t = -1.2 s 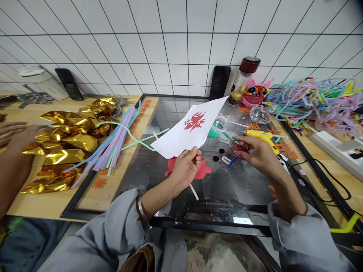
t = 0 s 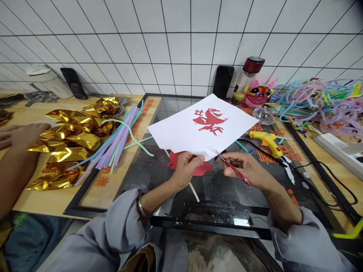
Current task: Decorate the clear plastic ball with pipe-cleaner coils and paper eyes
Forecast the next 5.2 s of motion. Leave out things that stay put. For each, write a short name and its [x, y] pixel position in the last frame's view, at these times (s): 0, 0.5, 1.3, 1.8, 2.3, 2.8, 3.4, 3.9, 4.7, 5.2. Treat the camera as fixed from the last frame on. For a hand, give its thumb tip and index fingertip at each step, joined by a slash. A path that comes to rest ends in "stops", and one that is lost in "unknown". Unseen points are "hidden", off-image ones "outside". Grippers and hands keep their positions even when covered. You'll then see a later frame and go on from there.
white paper sheet with red print: [203, 127] [208, 130] [209, 133] [178, 130] [191, 135] [175, 134] [159, 119] [167, 124] [178, 131] [178, 131]
red-handled scissors: [233, 167] [230, 169] [226, 169] [230, 158] [222, 159] [226, 159] [233, 156] [242, 153] [269, 143] [268, 142]
small white paper piece: hidden hidden hidden hidden [206, 162] [205, 158] [211, 155] [218, 151] [244, 137] [242, 135]
clear plastic ball with pipe-cleaner coils and pink ears: [210, 125] [210, 125] [210, 125] [210, 125] [210, 125] [210, 125] [210, 125] [210, 125] [214, 127] [222, 139]
left hand: [203, 157]/[203, 159] [210, 157]/[206, 151] [206, 158]/[201, 142] [195, 142]/[187, 134] [205, 154]/[205, 148] [181, 136]/[184, 136] [189, 137]/[185, 136] unknown
right hand: [221, 173]/[218, 167] [220, 176]/[215, 169] [217, 177]/[229, 176] [215, 165]/[220, 151] [212, 163]/[215, 155] [213, 163]/[218, 156] [218, 160]/[225, 151] [226, 155]/[234, 147] [254, 142]/[262, 136] [251, 140]/[261, 133]

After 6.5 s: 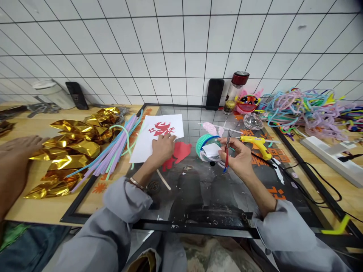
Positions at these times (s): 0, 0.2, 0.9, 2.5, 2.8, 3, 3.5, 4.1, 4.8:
white paper sheet with red print: [158, 137] [145, 136] stops
red-handled scissors: [227, 150] [227, 151] [244, 143] [221, 131] [221, 133] [221, 135] [239, 141] stops
small white paper piece: [212, 150] [212, 150] [226, 139] [214, 129] [214, 127] [215, 126] [229, 133] [231, 134] [224, 137]
clear plastic ball with pipe-cleaner coils and pink ears: [208, 147] [208, 147] [206, 143] [201, 142] [203, 145] [204, 147] [209, 145] [210, 141] [207, 140]
red paper cutout: [176, 153] [164, 153] [162, 156] stops
left hand: [173, 142]/[175, 138] [161, 140]/[161, 137] [211, 154]/[202, 131] [198, 152]/[195, 131] [199, 156]/[199, 134] [201, 158]/[199, 135] [211, 159]/[201, 132] [210, 155]/[201, 130] [206, 148]/[199, 130]
right hand: [220, 151]/[221, 144] [220, 152]/[220, 144] [232, 143]/[237, 136] [218, 133]/[217, 130] unknown

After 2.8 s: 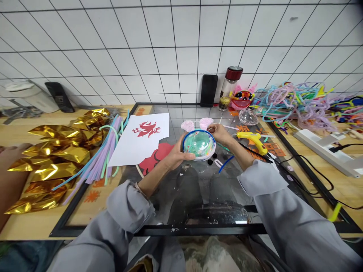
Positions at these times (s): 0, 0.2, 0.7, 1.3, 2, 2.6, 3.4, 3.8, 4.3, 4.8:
red-handled scissors: [216, 131] [216, 133] [235, 138] [236, 138] [235, 138] [233, 141] [230, 147] [230, 150] [228, 155] hidden
small white paper piece: [210, 125] [210, 124] [225, 130] [226, 131] [220, 135] [218, 138] [205, 152] [207, 149] [210, 149] [210, 153]
clear plastic ball with pipe-cleaner coils and pink ears: [199, 144] [200, 147] [205, 144] [206, 140] [203, 139] [201, 138] [194, 134] stops
left hand: [196, 157]/[194, 133] [198, 158]/[195, 134] [208, 158]/[196, 131] [207, 154]/[196, 129] [202, 147]/[194, 129] [195, 142]/[189, 130] [205, 152]/[195, 148] [200, 153]/[203, 150] [206, 156]/[207, 152] [210, 159]/[209, 158]

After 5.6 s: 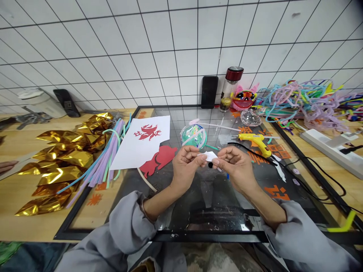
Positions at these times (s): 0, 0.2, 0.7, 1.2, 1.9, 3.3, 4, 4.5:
red-handled scissors: hidden hidden [231, 158] [232, 150] [217, 170] [227, 172] stops
small white paper piece: [210, 156] [209, 154] [202, 152] [199, 148] [200, 147] [203, 149] [205, 152] [206, 152]
left hand: [206, 155]/[197, 152] [208, 158]/[205, 153] [204, 152]/[203, 154] [203, 150]/[200, 150] [203, 148]/[201, 151] [207, 151]/[203, 155] [210, 155]/[205, 159] [208, 154]/[204, 159]
right hand: [213, 160]/[219, 155] [213, 160]/[219, 156] [236, 159]/[236, 156] [232, 156]/[229, 144] [206, 171]/[208, 159] [214, 175]/[212, 164] [214, 175]/[214, 164] [215, 175]/[216, 168]

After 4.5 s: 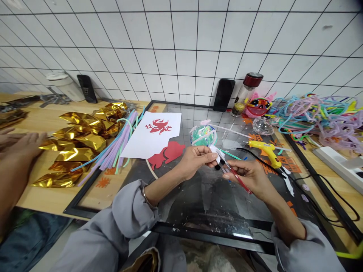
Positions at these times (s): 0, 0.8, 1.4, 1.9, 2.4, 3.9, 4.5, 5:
red-handled scissors: [235, 175] [234, 178] [234, 178] [239, 166] [236, 161] hidden hidden hidden
small white paper piece: [217, 153] [217, 163] [217, 163] [215, 160] [214, 155] [211, 153] [216, 152] [222, 148]
left hand: [220, 155]/[214, 160] [222, 166]/[213, 168] [222, 168]/[213, 169] [221, 163]/[215, 162] [218, 157]/[218, 148] [217, 156]/[216, 150] [215, 152]/[215, 158] [196, 135]/[188, 130]
right hand: [223, 177]/[223, 171] [222, 182]/[222, 175] [222, 183]/[221, 177] [228, 166]/[229, 158] [239, 161]/[238, 156] [222, 159]/[215, 155] [231, 150]/[222, 154] [227, 148]/[227, 151]

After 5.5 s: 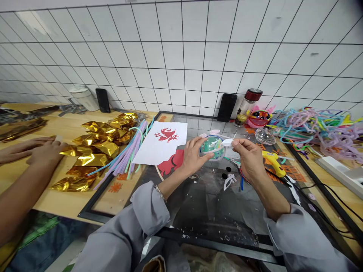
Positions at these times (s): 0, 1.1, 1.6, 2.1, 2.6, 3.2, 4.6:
small white paper piece: [228, 143] [225, 158] [225, 158] [227, 159] [227, 159] [221, 161] [221, 161]
clear plastic ball with pipe-cleaner coils and pink ears: [212, 147] [219, 156] stops
left hand: [213, 155]/[209, 139] [221, 167]/[209, 143] [221, 167]/[210, 144] [223, 169]/[209, 144] [223, 169]/[209, 143] [226, 171]/[215, 145] [221, 163]/[216, 145]
right hand: [232, 142]/[233, 143] [231, 159]/[231, 160] [231, 159]/[230, 161] [232, 159]/[231, 160] [233, 159]/[233, 160] [226, 162]/[226, 163] [229, 163]/[228, 159]

